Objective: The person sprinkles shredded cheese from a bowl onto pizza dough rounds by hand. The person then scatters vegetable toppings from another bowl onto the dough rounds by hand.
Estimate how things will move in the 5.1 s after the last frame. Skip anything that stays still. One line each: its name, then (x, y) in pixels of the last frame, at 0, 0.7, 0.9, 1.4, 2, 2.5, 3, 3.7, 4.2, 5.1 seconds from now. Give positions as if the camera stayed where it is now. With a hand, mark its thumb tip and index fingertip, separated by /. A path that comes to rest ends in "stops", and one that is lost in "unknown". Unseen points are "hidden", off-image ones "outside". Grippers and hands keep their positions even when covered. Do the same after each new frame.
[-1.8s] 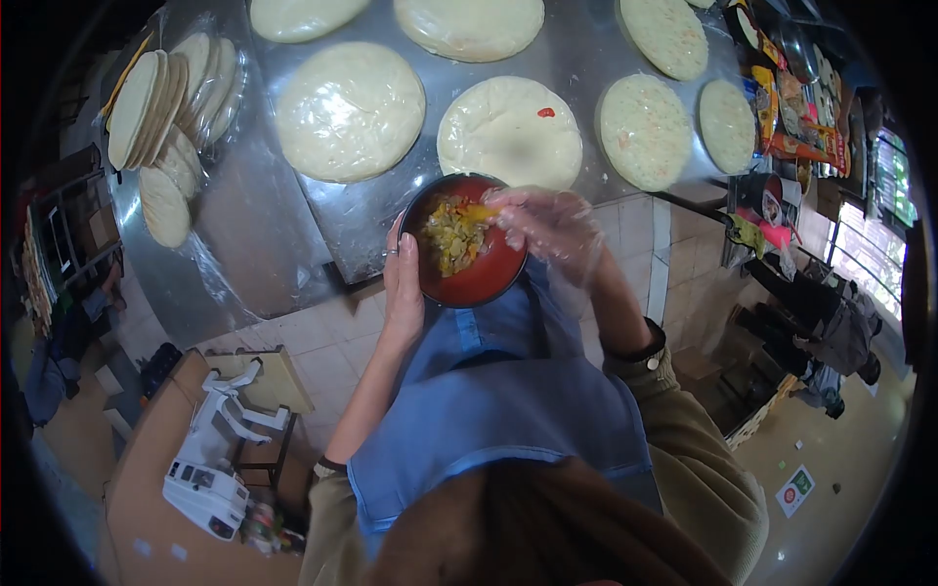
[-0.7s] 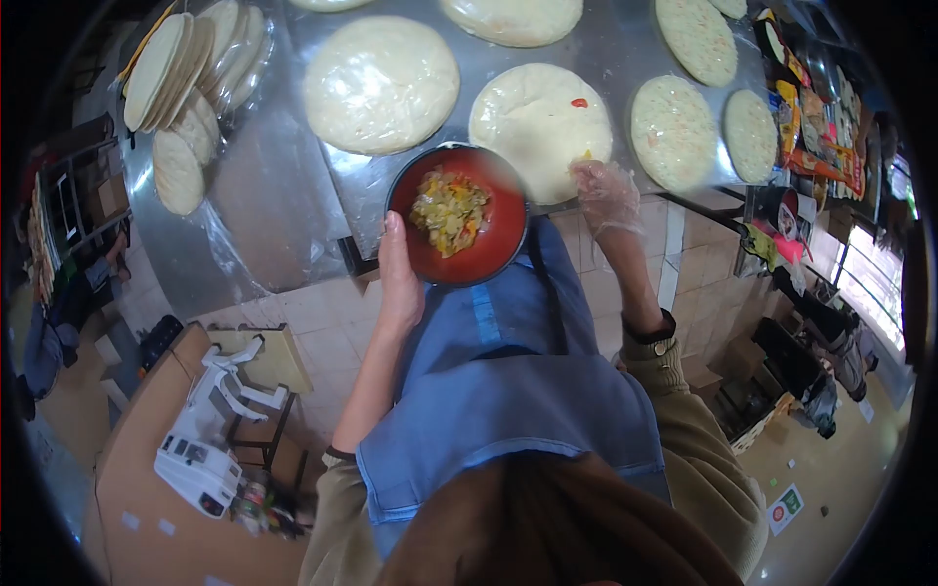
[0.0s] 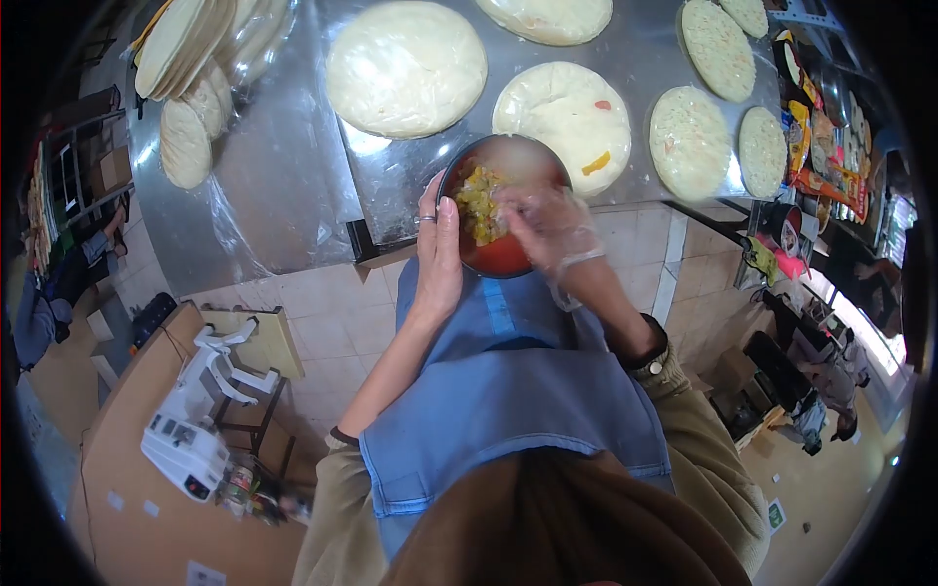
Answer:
red bowl of chopped vegetables: (504, 205) (469, 216) (462, 219) (462, 220) (464, 216) (469, 211) (492, 205) (498, 200) (447, 220) (461, 214)
left hand: (439, 199)/(446, 178) (403, 214)/(427, 194) (375, 218)/(414, 199) (396, 220)/(416, 203) (394, 218)/(414, 198) (394, 214)/(422, 191) (426, 201)/(445, 176) (428, 194)/(446, 175) (376, 230)/(398, 205) (390, 218)/(415, 195)
right hand: (506, 217)/(503, 193) (585, 155)/(584, 148) (569, 135)/(571, 132) (586, 119)/(587, 113) (596, 135)/(591, 123) (583, 137)/(574, 130) (513, 190)/(509, 173) (568, 153)/(548, 132) (541, 93)/(536, 84) (565, 165)/(568, 162)

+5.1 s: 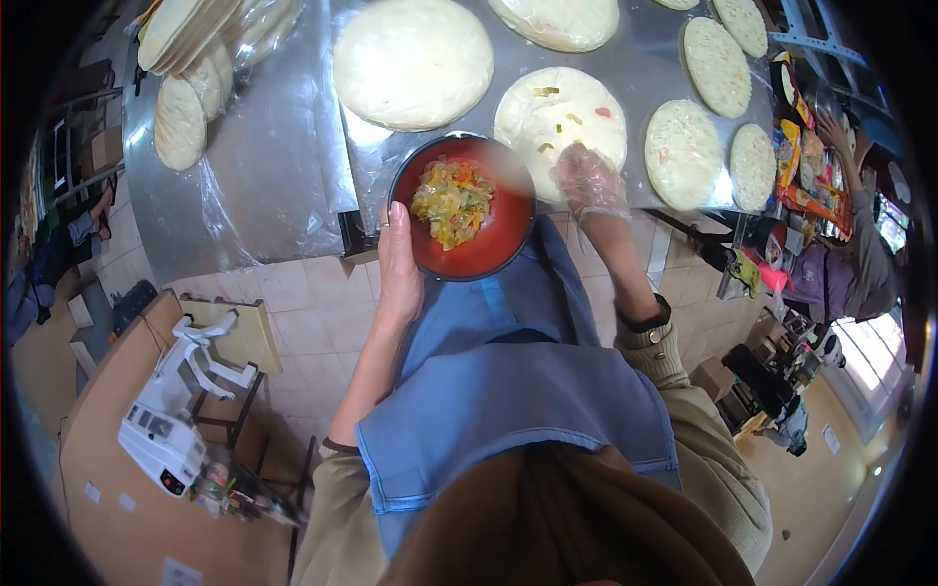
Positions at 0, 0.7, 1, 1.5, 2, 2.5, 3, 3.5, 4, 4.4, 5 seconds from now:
red bowl of chopped vegetables: (462, 208) (492, 218) (496, 226) (467, 227) (437, 234) (439, 225) (456, 222) (497, 214) (537, 162) (563, 119) (577, 69)
left hand: (392, 206)/(416, 186) (439, 211)/(438, 182) (445, 217)/(443, 189) (404, 225)/(413, 202) (358, 236)/(392, 215) (372, 227)/(390, 208) (373, 217)/(404, 199) (439, 205)/(435, 176) (468, 140)/(477, 125) (501, 90)/(501, 86) (516, 43)/(509, 45)
right hand: (565, 167)/(567, 164) (504, 216)/(494, 194) (513, 201)/(503, 205) (571, 164)/(556, 153) (537, 141)/(531, 134) (568, 182)/(561, 176) (608, 176)/(593, 168) (518, 222)/(508, 189) (587, 149)/(564, 132) (606, 96)/(591, 90) outside

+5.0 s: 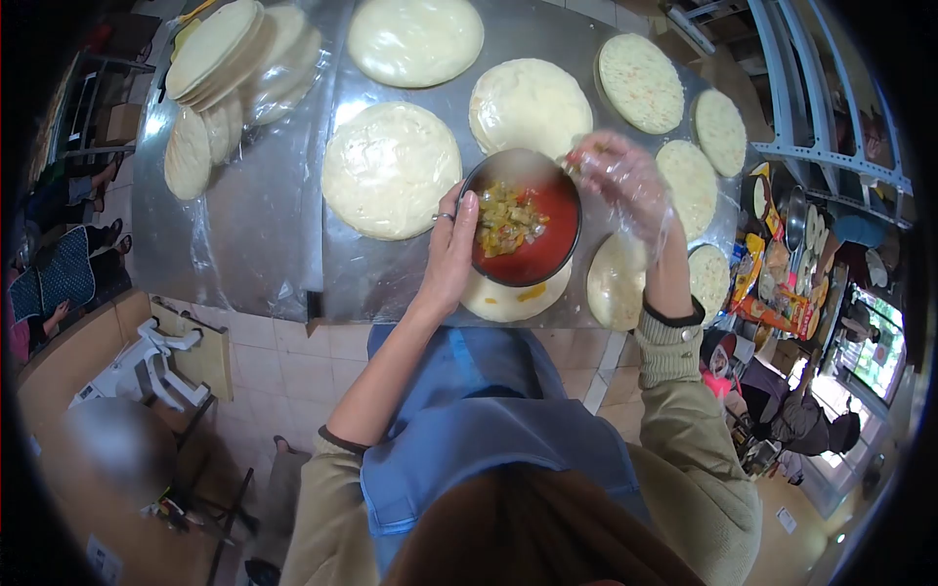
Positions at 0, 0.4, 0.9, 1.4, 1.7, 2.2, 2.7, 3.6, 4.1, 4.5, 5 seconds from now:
red bowl of chopped vegetables: (519, 218) (483, 234) (463, 257) (459, 265) (461, 267) (462, 268) (462, 270) (476, 222) (498, 198) (505, 195) (474, 195)
left hand: (466, 196)/(469, 183) (421, 222)/(434, 208) (399, 254)/(414, 236) (396, 266)/(409, 250) (397, 266)/(411, 250) (398, 269)/(413, 251) (398, 271)/(413, 253) (408, 221)/(428, 205) (443, 188)/(444, 173) (457, 181)/(453, 170) (412, 187)/(427, 177)
right hand: (584, 157)/(578, 146) (580, 98)/(579, 97) (559, 75)/(557, 71) (510, 108)/(506, 102) (549, 119)/(542, 115) (565, 74)/(560, 71) (575, 108)/(566, 102) (554, 76)/(550, 70) (539, 172)/(521, 146) (523, 187)/(510, 161) (556, 118)/(530, 113)

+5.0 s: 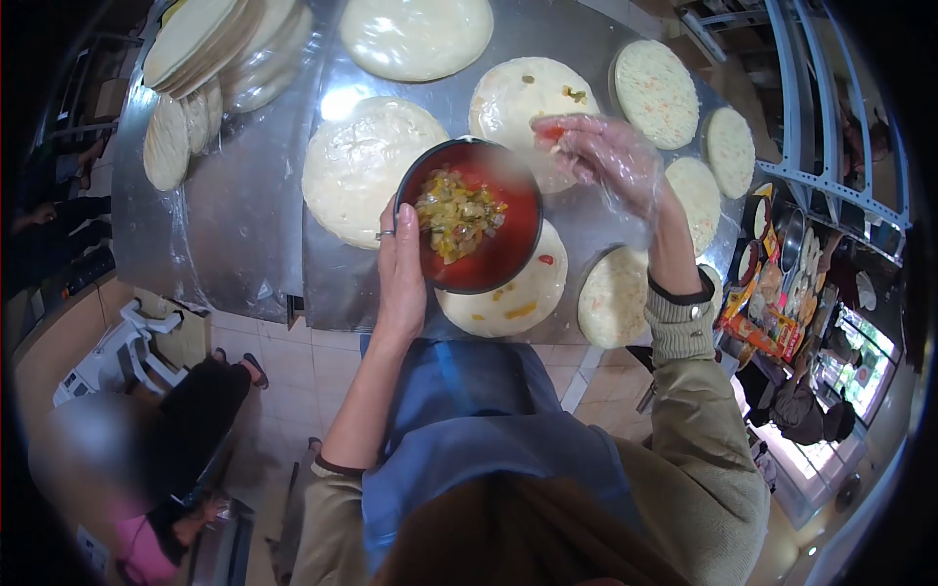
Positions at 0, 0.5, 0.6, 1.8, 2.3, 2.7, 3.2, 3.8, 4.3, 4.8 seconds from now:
red bowl of chopped vegetables: (469, 217) (432, 220) (433, 221) (474, 225) (423, 260) (355, 321) (327, 329) (319, 324) (349, 303) (372, 288)
red pepper piece: (550, 132) (510, 119) stops
left hand: (400, 207)/(418, 190) (355, 226)/(381, 201) (359, 225)/(383, 200) (407, 218)/(417, 195) (347, 270)/(368, 238) (295, 347)/(313, 314) (272, 360)/(291, 321) (265, 347)/(281, 306) (287, 318)/(307, 282) (301, 304)/(328, 270)
right hand: (570, 138)/(540, 128) (526, 127)/(527, 117) (522, 147)/(519, 133) (510, 204)/(495, 195) (502, 134)/(484, 123) (352, 176)/(352, 170) (398, 160)/(386, 151) (301, 350)/(284, 329) (325, 310)/(327, 305) (541, 168)/(534, 157)

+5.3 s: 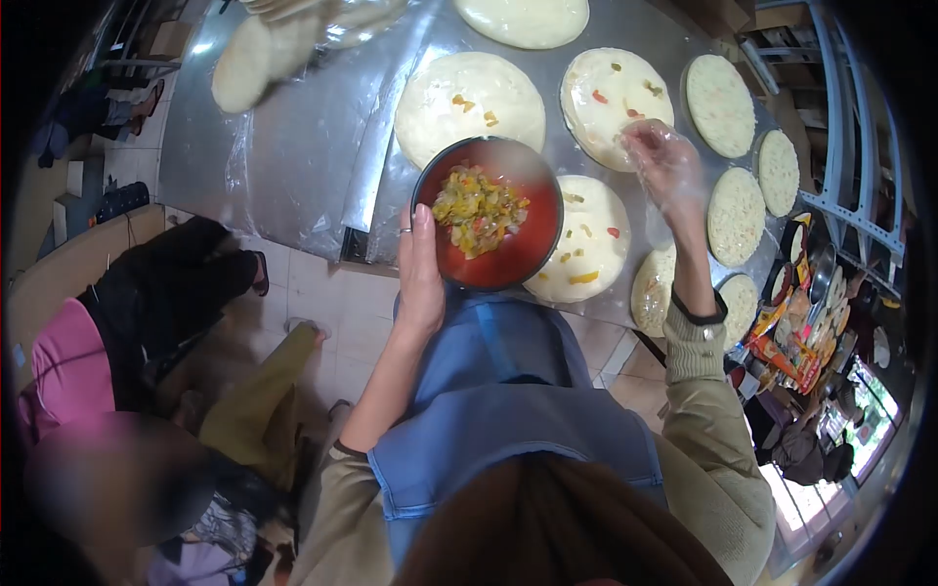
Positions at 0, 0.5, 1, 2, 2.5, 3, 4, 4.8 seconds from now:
red bowl of chopped vegetables: (487, 214) (512, 221) (531, 228) (496, 216) (496, 219) (510, 213) (552, 210) (493, 217)
curved red pepper strip: hidden hidden hidden hidden hidden hidden (586, 212) (647, 145)
left hand: (412, 213)/(437, 192) (446, 212)/(455, 187) (477, 217)/(475, 188) (432, 208)/(454, 196) (430, 214)/(445, 198) (442, 204)/(461, 185) (496, 190)/(499, 173) (424, 214)/(444, 196)
right hand: (626, 143)/(626, 133) (522, 242)/(516, 220) (522, 222)/(522, 207) (651, 97)/(648, 94) (671, 120)/(666, 116) (656, 156)/(639, 155) (603, 205)/(586, 196) (675, 140)/(672, 136)

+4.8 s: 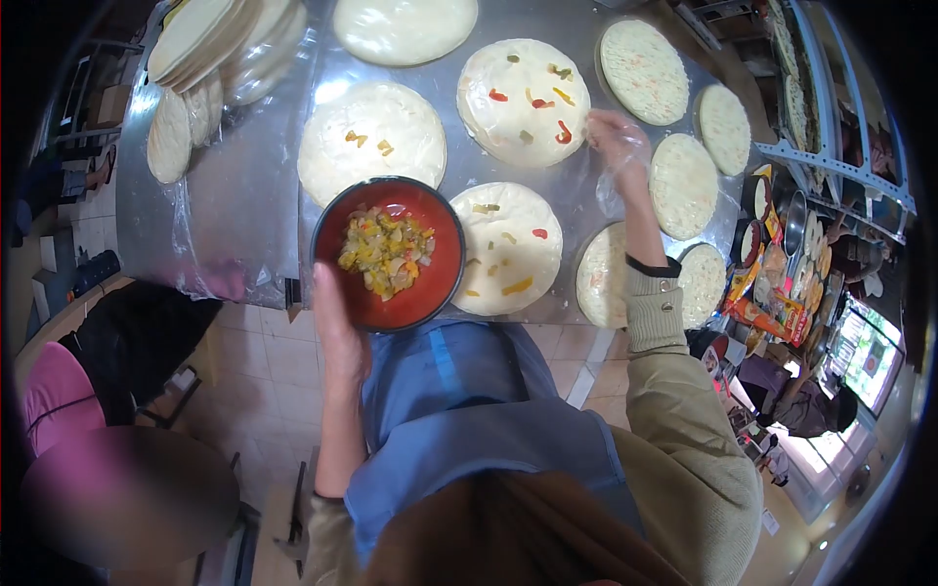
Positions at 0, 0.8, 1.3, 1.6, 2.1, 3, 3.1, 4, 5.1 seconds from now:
red bowl of chopped vegetables: (388, 253) (276, 307) (255, 265) (263, 253) (288, 237) (288, 228) (293, 228) (252, 238) (260, 232)
left hand: (315, 269)/(341, 242) (224, 339)/(246, 305) (200, 293)/(228, 256) (208, 270)/(233, 240) (231, 243)/(255, 218) (237, 227)/(260, 199) (240, 227)/(263, 200) (202, 252)/(227, 232) (215, 240)/(233, 213)
right hand: (590, 122)/(588, 117) (395, 110)/(397, 105) (394, 132)/(398, 125) (278, 244)/(271, 226) (292, 256)/(284, 231) (281, 200)/(284, 183) (277, 204)/(284, 193) (344, 96)/(347, 99) (264, 254)/(265, 240)

